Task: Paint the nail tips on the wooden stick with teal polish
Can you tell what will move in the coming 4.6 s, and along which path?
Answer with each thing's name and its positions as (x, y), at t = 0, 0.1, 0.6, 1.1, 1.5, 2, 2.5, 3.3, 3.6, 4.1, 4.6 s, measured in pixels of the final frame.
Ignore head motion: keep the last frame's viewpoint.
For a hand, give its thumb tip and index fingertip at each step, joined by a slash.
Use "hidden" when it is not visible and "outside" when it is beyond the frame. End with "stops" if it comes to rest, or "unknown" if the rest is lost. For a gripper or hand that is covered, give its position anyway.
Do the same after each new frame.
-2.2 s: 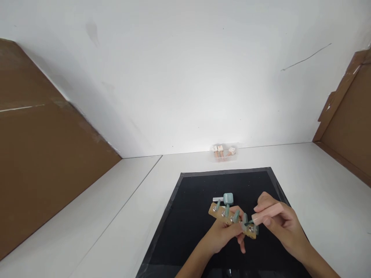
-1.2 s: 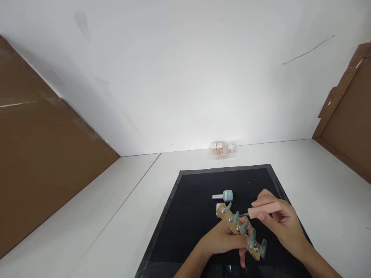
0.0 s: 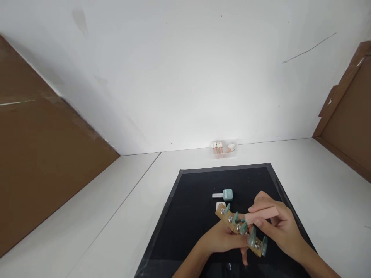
wooden stick with teal nail tips: (239, 229) (240, 229) (240, 229) (240, 229) (240, 231) (239, 235) (241, 236) (242, 238) stops
pink-handled nail polish brush: (260, 215) (258, 213) (262, 213) (258, 212) (261, 209) (257, 209) (257, 209) (258, 209) (259, 207) (258, 210) (257, 212)
left hand: (252, 241)/(251, 243) (252, 242)/(251, 243) (251, 243)/(252, 241) (252, 244)/(250, 242) (253, 244)/(250, 241) (242, 243)/(243, 248) (243, 245)/(244, 249) (245, 252)/(247, 253) (246, 255)/(247, 255) stops
right hand: (254, 217)/(249, 219) (252, 215)/(249, 219) (254, 214)/(250, 221) (253, 214)/(248, 218) (255, 211)/(251, 217) (252, 212)/(246, 210) (250, 212)/(246, 210) (251, 213)/(246, 212) stops

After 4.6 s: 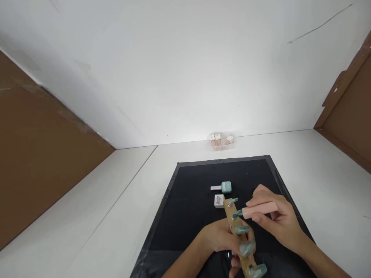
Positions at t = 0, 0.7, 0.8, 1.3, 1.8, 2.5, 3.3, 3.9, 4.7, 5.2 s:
pink-handled nail polish brush: (258, 209) (261, 206) (258, 208) (262, 210) (265, 206) (261, 216) (263, 212) (263, 213) stops
left hand: (243, 255)/(245, 253) (239, 257)/(243, 255) (239, 257)/(243, 256) (243, 258)/(248, 256) (243, 267)/(248, 259) (244, 269)/(246, 261) (241, 272)/(246, 263) (242, 273)/(247, 265) (241, 271)/(245, 262) (243, 267)/(247, 261)
right hand: (252, 210)/(247, 211) (253, 207)/(249, 210) (253, 209)/(249, 213) (258, 211)/(252, 215) (262, 210)/(254, 217) (260, 216)/(255, 223) (261, 211)/(257, 223) (261, 212)/(255, 222) (263, 214)/(254, 224) (260, 218)/(249, 225)

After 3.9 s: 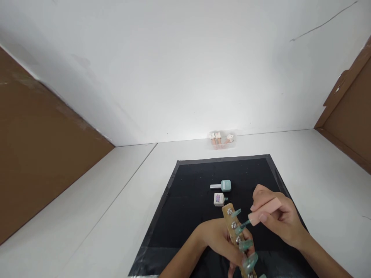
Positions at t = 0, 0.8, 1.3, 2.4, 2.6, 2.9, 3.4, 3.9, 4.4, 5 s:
left hand: (241, 272)/(246, 263) (240, 269)/(244, 260) (242, 265)/(246, 259) (242, 263)/(246, 258) (243, 262)/(247, 257) (243, 262)/(245, 259) (241, 267)/(245, 260) stops
right hand: (261, 211)/(255, 220) (263, 213)/(255, 222) (260, 217)/(249, 224) (263, 219)/(254, 226) (263, 217)/(256, 228) (263, 217)/(255, 227) (263, 212)/(256, 221) (262, 216)/(254, 224) (263, 213)/(256, 223) (264, 213)/(257, 223)

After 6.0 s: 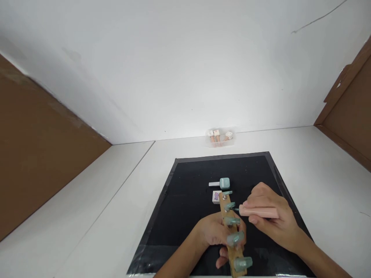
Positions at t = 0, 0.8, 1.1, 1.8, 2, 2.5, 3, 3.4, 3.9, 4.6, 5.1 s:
right hand: (253, 213)/(244, 211) (249, 211)/(244, 211) (249, 209)/(244, 211) (249, 209)/(245, 209) (247, 213)/(241, 212) (248, 206)/(243, 209) (248, 207)/(243, 210) (249, 205)/(246, 210) (250, 204)/(247, 208) (250, 205)/(246, 209) (249, 207)/(244, 210)

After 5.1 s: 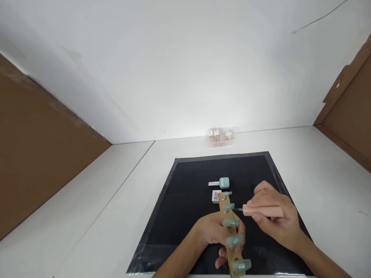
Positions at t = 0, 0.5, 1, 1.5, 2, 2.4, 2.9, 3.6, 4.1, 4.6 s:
wooden stick with teal nail tips: (231, 233) (230, 236) (231, 236) (235, 234) (234, 237) (238, 237) stops
pink-handled nail polish brush: (261, 211) (264, 203) (260, 205) (257, 212) (264, 204) (258, 210) (262, 207) (264, 201) (261, 203) (260, 213)
left hand: (230, 244)/(235, 246) (227, 248)/(233, 250) (228, 247)/(233, 248) (234, 248)/(238, 247) (233, 251)/(237, 250) (239, 255)/(239, 255) (239, 260)/(242, 255) (239, 265)/(243, 260) (242, 263)/(245, 259) (240, 263)/(244, 256)
right hand: (249, 208)/(243, 210) (253, 200)/(249, 206) (250, 203)/(246, 207) (246, 216)/(241, 209) (255, 201)/(250, 210) (248, 210)/(246, 214) (258, 206)/(253, 216) (258, 196)/(257, 213) (256, 201)/(253, 217) (258, 215)/(249, 220)

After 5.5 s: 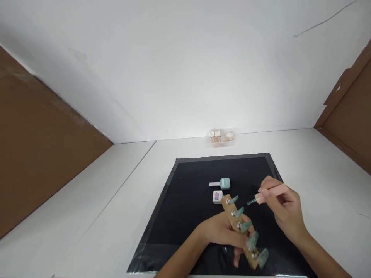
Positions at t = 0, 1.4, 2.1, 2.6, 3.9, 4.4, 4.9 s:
wooden stick with teal nail tips: (241, 229) (222, 214) (222, 212) (222, 211) (223, 214) stops
pink-handled nail polish brush: (269, 194) (247, 222) (251, 225) (256, 232) (253, 215) (257, 221) (255, 219)
left hand: (251, 246)/(249, 242) (237, 203)/(235, 202) (235, 200)/(235, 201) (234, 198)/(235, 200) (238, 204)/(237, 201) stops
right hand: (264, 190)/(262, 204) (240, 218)/(232, 213) (244, 217)/(236, 218) (248, 223)/(235, 224) (244, 211)/(239, 211) (249, 216)/(241, 226) (247, 215)/(240, 220)

